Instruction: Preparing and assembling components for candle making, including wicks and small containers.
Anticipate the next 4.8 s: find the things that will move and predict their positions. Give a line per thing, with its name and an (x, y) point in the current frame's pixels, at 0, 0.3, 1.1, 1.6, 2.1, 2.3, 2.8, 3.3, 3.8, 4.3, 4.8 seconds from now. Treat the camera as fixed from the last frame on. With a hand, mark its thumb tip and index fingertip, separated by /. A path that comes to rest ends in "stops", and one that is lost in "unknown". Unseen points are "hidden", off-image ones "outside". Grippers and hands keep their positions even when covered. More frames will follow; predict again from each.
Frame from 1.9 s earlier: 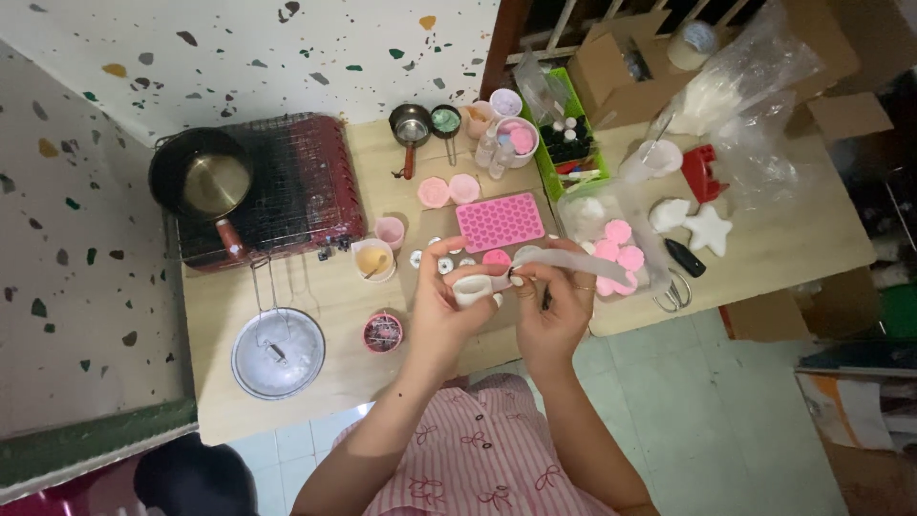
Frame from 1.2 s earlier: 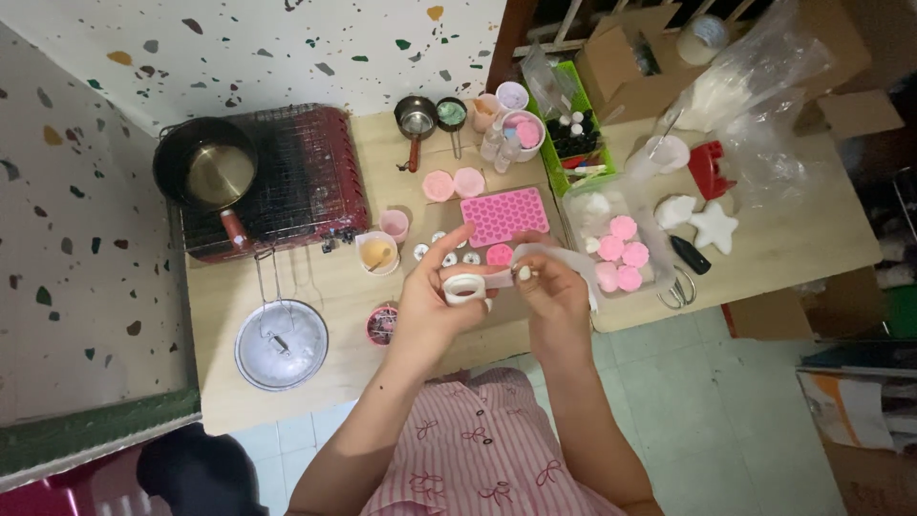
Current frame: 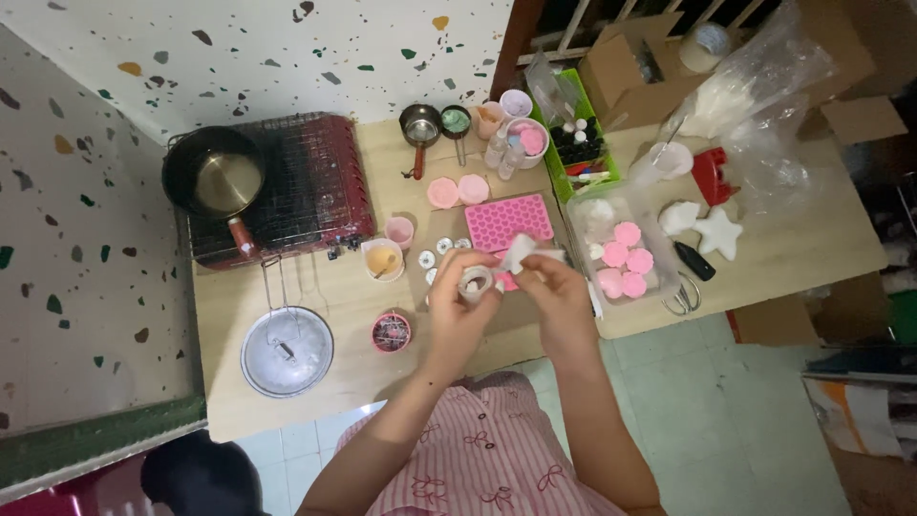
white roll of adhesive dots: (477, 282) (479, 278) (481, 283) (477, 285) (374, 292) (360, 335) (369, 360) (384, 365) (411, 321) (438, 323) (442, 327)
short wick with metal tab: (517, 265) (498, 267) (500, 275) (495, 276) (471, 273) (438, 283) (436, 280) (439, 274) (423, 270) (455, 266) (458, 269)
small clear tealight cup: (433, 277) (433, 277) (433, 277) (433, 277) (433, 277) (433, 277) (425, 271) (431, 267) (407, 261) (450, 262) (453, 265)
left hand: (495, 290)/(493, 259) (491, 267)/(488, 257) (484, 262)/(489, 266) (467, 258)/(474, 257) (365, 262)/(372, 260) (363, 306)/(360, 285) (379, 322)/(380, 304) (389, 325)/(391, 317) (416, 282)/(418, 269) (445, 281)/(452, 266) (451, 286)/(457, 268)
right hand: (521, 277)/(519, 263) (501, 273)/(504, 265) (492, 283)/(496, 274) (486, 285)/(492, 276) (476, 277)/(475, 271) (443, 284)/(440, 281) (436, 279)/(435, 277) (442, 280)/(442, 277) (439, 285)/(435, 273) (464, 271)/(466, 260) (466, 273)/(468, 264)

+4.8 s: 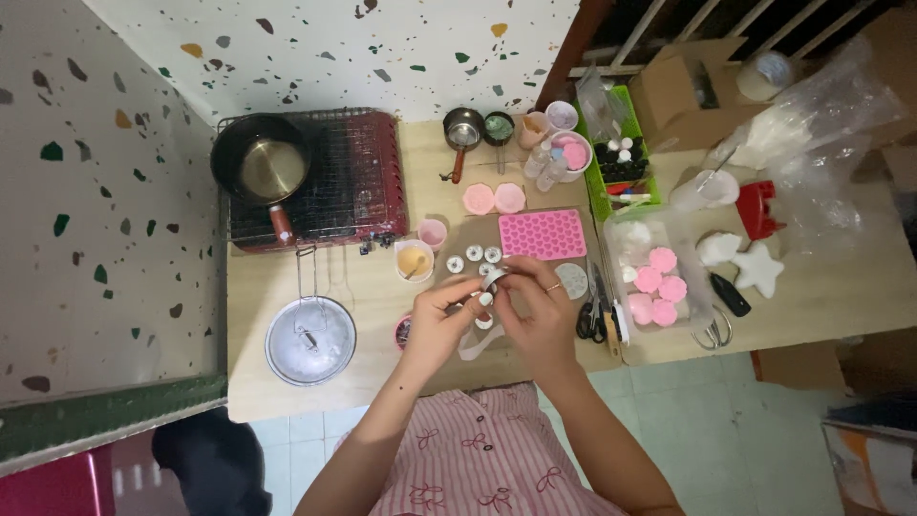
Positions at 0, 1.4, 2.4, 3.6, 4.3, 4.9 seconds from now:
white roll of adhesive dots: (470, 338) (308, 325) (329, 315) (339, 318) (401, 261) (505, 269)
short wick with metal tab: (494, 284) hidden (460, 272) (460, 272) (460, 272) hidden
small clear tealight cup: (494, 282) (463, 268) stops
short wick with metal tab: hidden hidden hidden (406, 321) (409, 329) (538, 307)
left hand: (483, 299)/(490, 282) (295, 325)/(300, 306) (313, 312)/(323, 304) (326, 313)/(332, 307) (386, 258)/(386, 243) (508, 277)/(489, 233)
right hand: (502, 289)/(506, 280) (462, 270)/(471, 268) (415, 325)/(417, 320) (408, 326)/(408, 320) (416, 335)/(416, 326) (531, 320)/(536, 309)

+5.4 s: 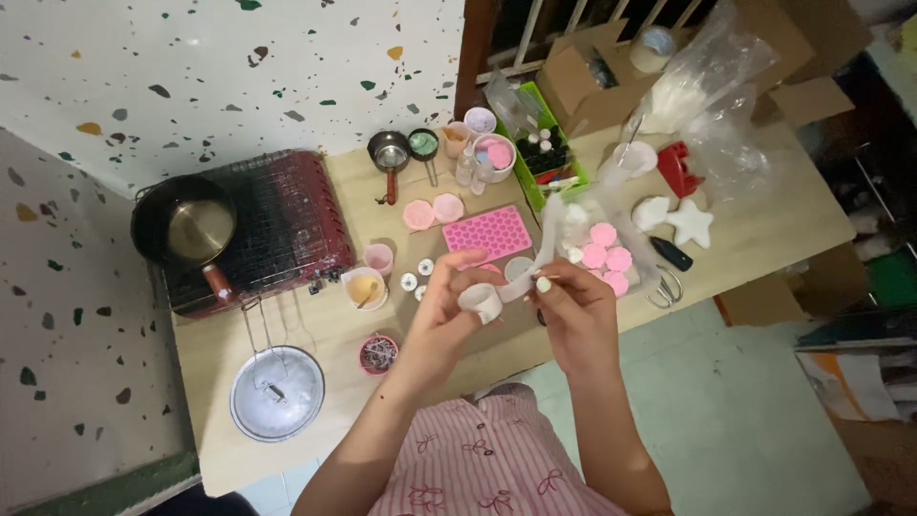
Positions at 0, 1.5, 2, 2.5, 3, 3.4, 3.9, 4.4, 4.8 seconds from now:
white roll of adhesive dots: (480, 301) (461, 300) (462, 305) (459, 308) (448, 302) (445, 304) (461, 327) (467, 302) (465, 303)
short wick with metal tab: (539, 278) (505, 280) (500, 281) (497, 280) (497, 291) (495, 293) (473, 292) (481, 283) (473, 287)
left hand: (488, 315)/(484, 255) (479, 307)/(467, 260) (484, 313)/(472, 266) (481, 316)/(473, 261) (467, 312)/(466, 268) (466, 317)/(466, 273) (468, 292)/(473, 284) (467, 280)/(475, 280) (461, 278)/(466, 273)
right hand: (544, 283)/(541, 275) (506, 287)/(510, 276) (495, 285)/(505, 277) (494, 279)/(505, 277) (503, 298)/(500, 288) (501, 300)/(490, 298) (484, 304)/(477, 293) (488, 297)/(480, 303) (482, 294)/(472, 294)

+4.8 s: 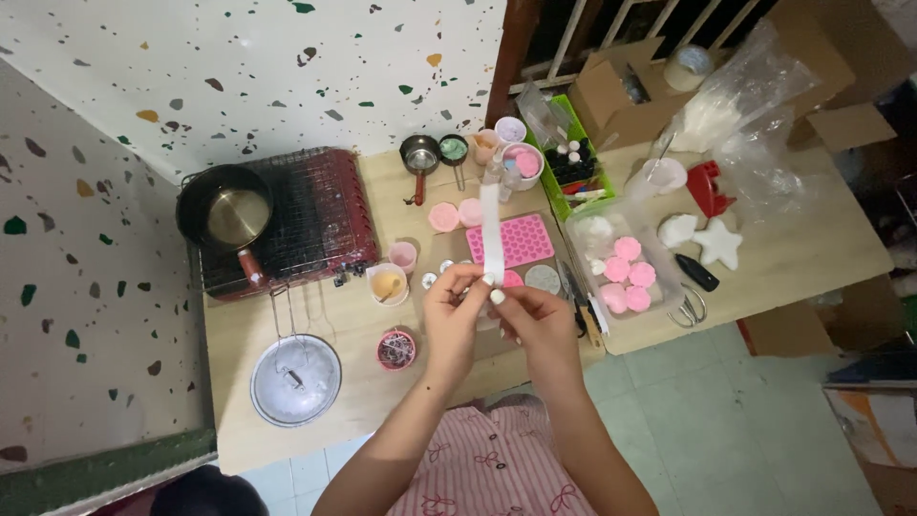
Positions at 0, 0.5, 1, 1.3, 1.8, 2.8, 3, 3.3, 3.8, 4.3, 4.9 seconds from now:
white roll of adhesive dots: (487, 307) (486, 314) (488, 298) (486, 304) (488, 306) (483, 296) (482, 299) (467, 309) (449, 406) (453, 358) hidden
short wick with metal tab: (496, 291) (496, 297) (507, 288) (495, 292) (498, 299) (487, 316) (489, 322) (493, 319) (531, 317) (566, 335) (522, 322)
small clear tealight cup: hidden hidden hidden hidden hidden hidden hidden hidden (440, 328) (442, 325) (489, 293)
left hand: (485, 282)/(490, 277) (481, 279)/(485, 276) (502, 279)/(500, 282) (488, 279)/(494, 274) (484, 277)/(488, 275) (472, 272)/(473, 272) (468, 273)/(469, 273) (443, 273)/(455, 280) (451, 377)/(457, 370) (442, 337)/(425, 314) (499, 313)/(480, 280)
right hand: (505, 299)/(494, 298) (501, 302)/(511, 298) (499, 303)/(508, 298) (497, 302)/(500, 298) (502, 300)/(507, 297) (491, 315)/(494, 310) (491, 321)/(494, 316) (495, 327)/(498, 321) (540, 322)/(533, 315) (572, 345)/(569, 337) (530, 331)/(528, 322)

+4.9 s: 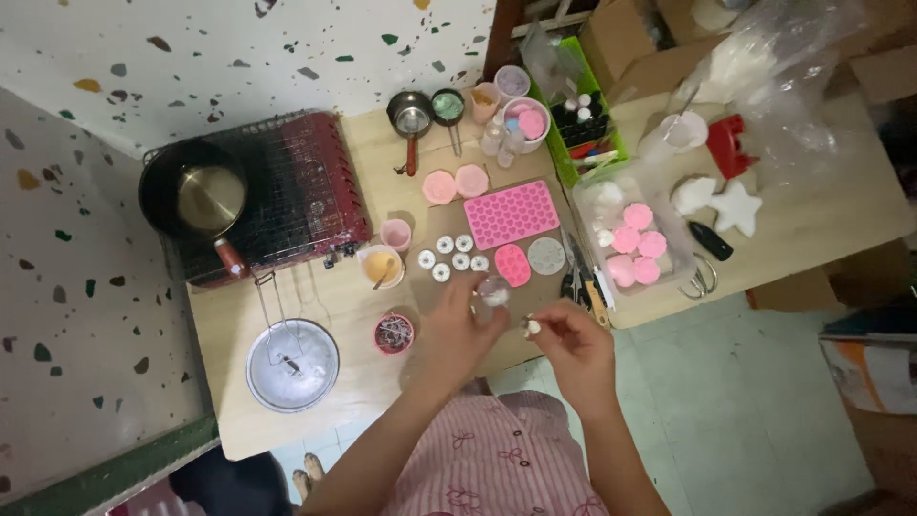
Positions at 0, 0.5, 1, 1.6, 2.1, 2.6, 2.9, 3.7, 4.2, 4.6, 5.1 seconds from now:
white roll of adhesive dots: hidden hidden hidden (462, 317) (266, 399) (262, 364) (261, 358) (274, 337) (323, 284) (439, 275) (468, 255)
short wick with metal tab: (529, 321) (535, 302) (531, 307) (478, 286) (440, 287) (415, 287) (415, 287) (415, 287) (415, 287) hidden hidden
small clear tealight cup: (493, 292) (537, 307) (537, 319) (470, 298) (431, 297) (415, 287) (415, 287) (415, 287) (415, 287) hidden hidden
short wick with metal tab: hidden hidden hidden hidden hidden hidden hidden (402, 317) (383, 337) (415, 339) (438, 346)
left hand: (503, 308)/(482, 274) (543, 320)/(527, 283) (535, 327)/(525, 290) (478, 321)/(471, 274) (246, 400)/(244, 370) (257, 366)/(229, 346) (279, 368)/(233, 341) (291, 344)/(227, 320) (325, 294)/(278, 268) (417, 275)/(405, 236) (441, 252)/(436, 218)
right hand: (536, 327)/(534, 318) (546, 306)/(548, 292) (534, 309)/(538, 299) (489, 293)/(491, 283) (439, 294)/(437, 293) (415, 328)/(409, 318) (423, 323)/(421, 319) (411, 313)/(413, 304) (391, 338)/(389, 332) (427, 346)/(418, 333) (444, 350)/(447, 342)

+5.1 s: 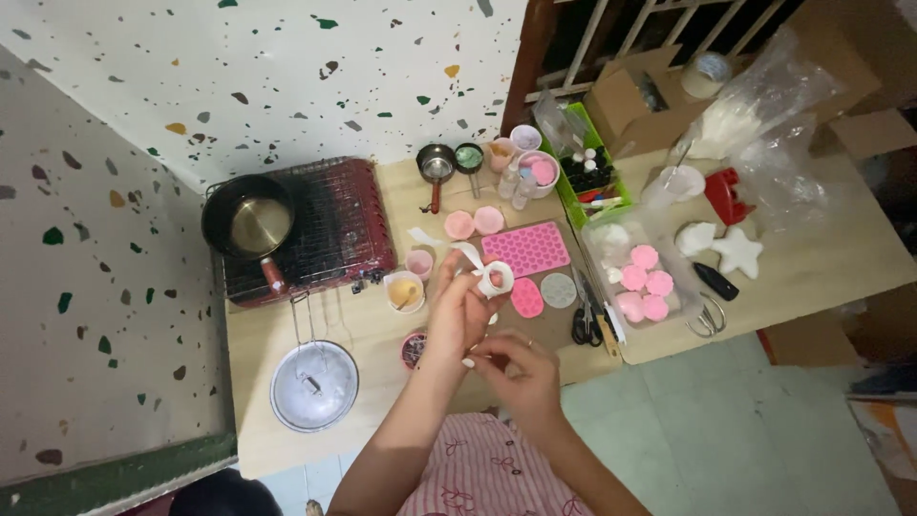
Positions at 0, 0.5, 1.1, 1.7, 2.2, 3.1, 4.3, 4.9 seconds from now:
white roll of adhesive dots: (494, 278) (521, 304) (505, 321) (497, 330) (478, 330) (469, 339) (466, 342) (452, 334)
short wick with metal tab: (468, 355) (480, 372) (519, 339) (555, 303) (546, 315) (517, 320) (507, 306) (508, 315)
left hand: (471, 273)/(466, 246) (503, 290)/(501, 254) (509, 274)/(520, 256) (496, 340)/(517, 315) (489, 336)/(514, 317) (481, 359)/(501, 320) (481, 364)/(497, 317) (459, 351)/(486, 316)
right hand: (473, 360)/(477, 351) (494, 382)/(484, 371) (519, 344)/(524, 331) (560, 312)/(556, 301) (551, 321)/(546, 312) (525, 325)/(528, 316) (502, 313)/(504, 312) (516, 323)/(501, 310)

